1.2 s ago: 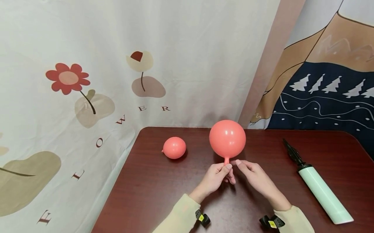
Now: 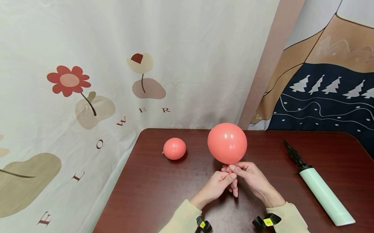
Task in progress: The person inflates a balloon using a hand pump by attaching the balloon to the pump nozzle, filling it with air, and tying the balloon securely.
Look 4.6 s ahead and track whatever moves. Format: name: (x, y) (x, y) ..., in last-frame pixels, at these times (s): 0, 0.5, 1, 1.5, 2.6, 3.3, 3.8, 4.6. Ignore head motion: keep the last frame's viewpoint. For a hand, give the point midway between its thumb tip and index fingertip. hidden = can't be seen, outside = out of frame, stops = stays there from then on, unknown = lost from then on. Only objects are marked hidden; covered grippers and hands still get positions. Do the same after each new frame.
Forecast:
larger coral-pink balloon: (227, 144) (230, 144) (222, 150) (216, 152) (206, 164) (210, 159) (201, 150) (197, 145)
left hand: (232, 183) (233, 191) (227, 177) (237, 167) (221, 168) (228, 167) (216, 155) (211, 149)
right hand: (222, 170) (231, 169) (231, 170) (224, 171) (226, 176) (231, 173) (233, 173) (253, 182)

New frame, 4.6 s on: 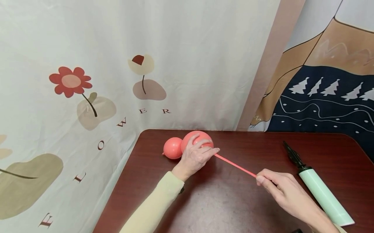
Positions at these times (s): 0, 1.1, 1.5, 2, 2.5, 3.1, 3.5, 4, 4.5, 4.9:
larger coral-pink balloon: (198, 146) (221, 189) (226, 194) (225, 180) (223, 178) (222, 176) (226, 180) (223, 177) (221, 163) (220, 168)
left hand: (211, 150) (234, 186) (237, 179) (221, 152) (224, 150) (227, 150) (225, 151) (229, 154) (233, 158) (232, 163)
right hand: (253, 183) (260, 141) (246, 142) (233, 159) (230, 165) (228, 173) (236, 166) (232, 170) (231, 163) (232, 162)

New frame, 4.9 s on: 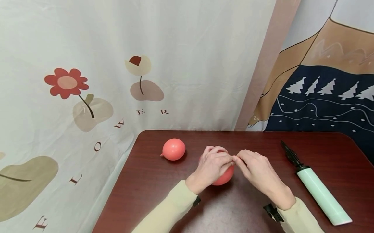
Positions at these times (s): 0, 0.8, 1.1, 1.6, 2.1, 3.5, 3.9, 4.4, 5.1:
larger coral-pink balloon: (219, 168) (229, 188) (229, 193) (225, 196) (222, 200) (230, 190) (231, 190) stops
left hand: (230, 163) (231, 167) (227, 165) (225, 168) (227, 175) (228, 163) stops
right hand: (231, 162) (231, 156) (227, 163) (225, 167) (229, 175) (227, 165) (227, 166) (229, 167) (235, 168)

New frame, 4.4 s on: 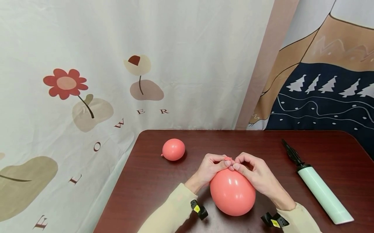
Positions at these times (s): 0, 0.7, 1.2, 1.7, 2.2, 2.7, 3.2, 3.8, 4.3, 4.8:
larger coral-pink balloon: (233, 192) (233, 191) (232, 184) (231, 186) (230, 184) (224, 175) (219, 179) (226, 183) (229, 184) (229, 180)
right hand: (229, 167) (235, 167) (236, 164) (237, 161) (236, 161) (235, 162) (230, 163) (229, 161) stops

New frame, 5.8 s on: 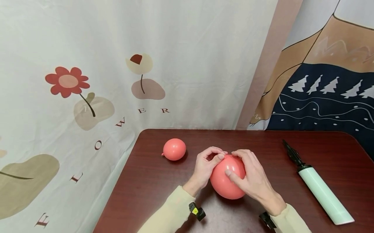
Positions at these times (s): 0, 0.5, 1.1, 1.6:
larger coral-pink balloon: (229, 177) (226, 171) (220, 153) (211, 145)
left hand: (220, 154) (212, 148) (195, 152) (185, 153)
right hand: (225, 163) (224, 168) (222, 146) (211, 136)

